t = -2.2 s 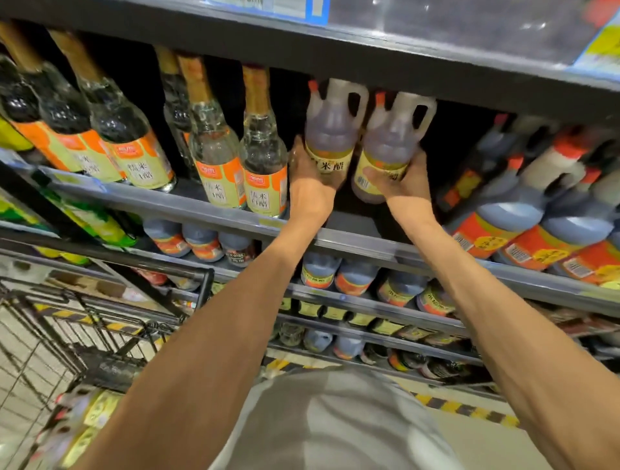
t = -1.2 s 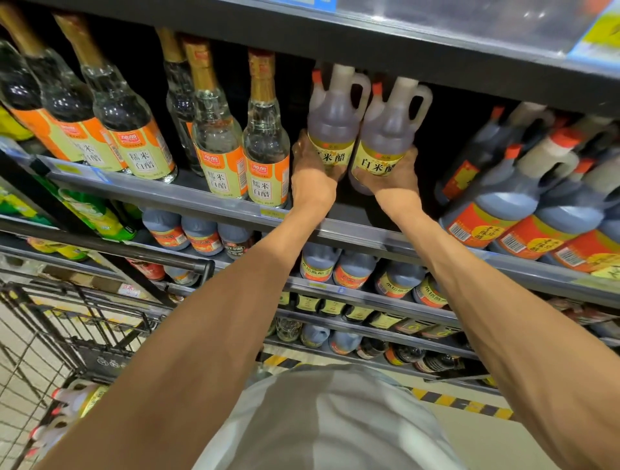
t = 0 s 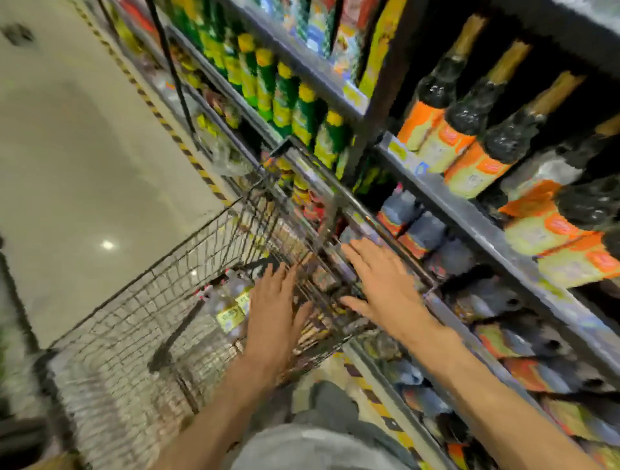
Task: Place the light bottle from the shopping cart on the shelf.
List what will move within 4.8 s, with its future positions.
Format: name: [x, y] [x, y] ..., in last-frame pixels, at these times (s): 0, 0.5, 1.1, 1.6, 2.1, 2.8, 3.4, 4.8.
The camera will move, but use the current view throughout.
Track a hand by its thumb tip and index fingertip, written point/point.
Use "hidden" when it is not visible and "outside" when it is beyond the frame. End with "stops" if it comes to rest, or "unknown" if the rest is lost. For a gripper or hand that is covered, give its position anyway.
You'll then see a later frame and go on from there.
light vinegar jug with yellow label: [226, 312] [226, 312] [217, 308] [197, 344] [190, 343] [236, 294] [509, 328] outside
light vinegar jug with yellow label: [243, 294] [243, 294] [243, 294] [233, 296] [240, 303] [297, 280] [586, 370] outside
left hand: [309, 299]/[292, 266] [219, 327]/[193, 312] [236, 308]/[214, 319] [214, 337]/[204, 348] [209, 343]/[199, 346] [259, 314]/[225, 293] [519, 384]/[489, 309] outside
right hand: [341, 304]/[346, 247] [239, 315]/[229, 279] [244, 312]/[241, 293] [226, 304]/[235, 296] [221, 312]/[247, 299] [278, 294]/[302, 271] [550, 393]/[577, 353] outside

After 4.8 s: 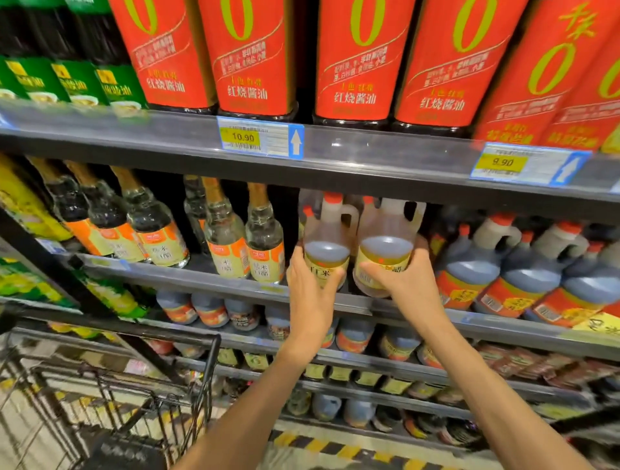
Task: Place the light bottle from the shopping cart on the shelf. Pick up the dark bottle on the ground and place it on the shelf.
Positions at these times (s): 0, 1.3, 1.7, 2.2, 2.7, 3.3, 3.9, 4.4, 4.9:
light vinegar jug with yellow label: [326, 247] [315, 247] [315, 246] [315, 246] [315, 246] [312, 254] [312, 254] hidden hidden
light vinegar jug with yellow label: [385, 250] [364, 254] [364, 254] [365, 253] [366, 253] [363, 259] [363, 259] hidden hidden
left hand: [340, 265]/[302, 241] [322, 274]/[286, 251] [326, 275]/[285, 251] [325, 274]/[286, 250] [326, 274]/[287, 251] [343, 324]/[326, 280] outside unknown
right hand: [361, 266]/[387, 249] [350, 281]/[375, 258] [351, 283]/[376, 262] [348, 282]/[380, 256] [349, 282]/[378, 260] [362, 321]/[395, 273] outside unknown

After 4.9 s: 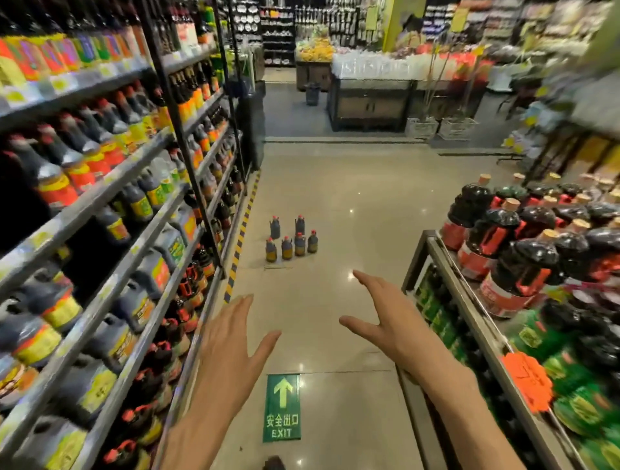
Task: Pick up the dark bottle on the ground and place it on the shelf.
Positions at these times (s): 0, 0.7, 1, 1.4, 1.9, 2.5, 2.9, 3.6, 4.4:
left hand: [273, 327]/[245, 290] [325, 173]/[313, 161] [343, 149]/[333, 143] [348, 127]/[337, 129] [338, 114]/[329, 111] [314, 107]/[303, 107] [292, 105]/[281, 110] [289, 135]/[291, 144] [293, 218]/[305, 224]
right hand: [340, 315]/[355, 266] [356, 178]/[369, 160] [366, 155]/[375, 143] [370, 134]/[376, 125] [358, 114]/[360, 107] [328, 103]/[324, 99] [298, 102]/[288, 100] [277, 131]/[268, 135] [283, 204]/[277, 211]

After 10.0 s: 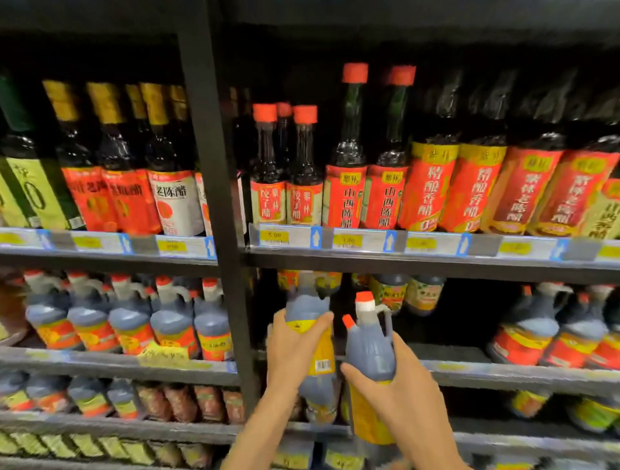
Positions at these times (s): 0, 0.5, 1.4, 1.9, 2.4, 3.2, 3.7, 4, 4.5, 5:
dark soy sauce jug with red cap: [310, 334] [297, 286] [291, 281] [290, 281] [291, 282] [290, 281] [290, 289] [290, 289] hidden hidden
dark soy sauce jug with red cap: [372, 373] [363, 325] [336, 290] [335, 285] [330, 284] [327, 281] [326, 290] [326, 290] hidden hidden
left hand: [334, 311]/[299, 310] [311, 274]/[292, 276] [302, 303]/[275, 290] [305, 302]/[275, 289] [301, 304]/[271, 286] [300, 308]/[273, 290] [298, 316]/[273, 297] [346, 363]/[327, 329] outside outside
right hand: [338, 369]/[379, 327] [344, 305]/[371, 317] [318, 291]/[359, 270] [320, 301]/[346, 287] [320, 310]/[340, 304] [318, 309]/[343, 282] [331, 325]/[346, 301] [376, 374]/[390, 333] outside outside

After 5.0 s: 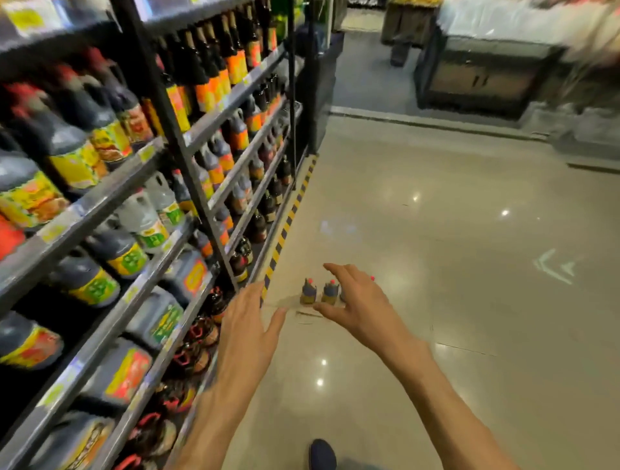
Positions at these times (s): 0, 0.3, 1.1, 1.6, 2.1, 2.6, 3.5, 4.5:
dark soy sauce jug with red cap: [308, 292] [308, 292] [308, 292] [308, 292] [305, 283] [299, 280] [279, 175] outside
dark soy sauce jug with red cap: [330, 292] [330, 292] [330, 292] [330, 292] [330, 292] [325, 276] [303, 164] [47, 418]
left hand: [282, 304]/[263, 278] [311, 252]/[296, 234] [317, 258]/[303, 250] [317, 297]/[303, 287] [312, 287]/[300, 282] [307, 283]/[294, 279] [294, 175]/[271, 173] outside
right hand: [315, 302]/[325, 262] [346, 251]/[354, 225] [326, 248]/[336, 237] [327, 291]/[341, 283] [326, 293]/[334, 291] [319, 278]/[326, 274] [300, 172]/[305, 158] [66, 463]/[17, 406]

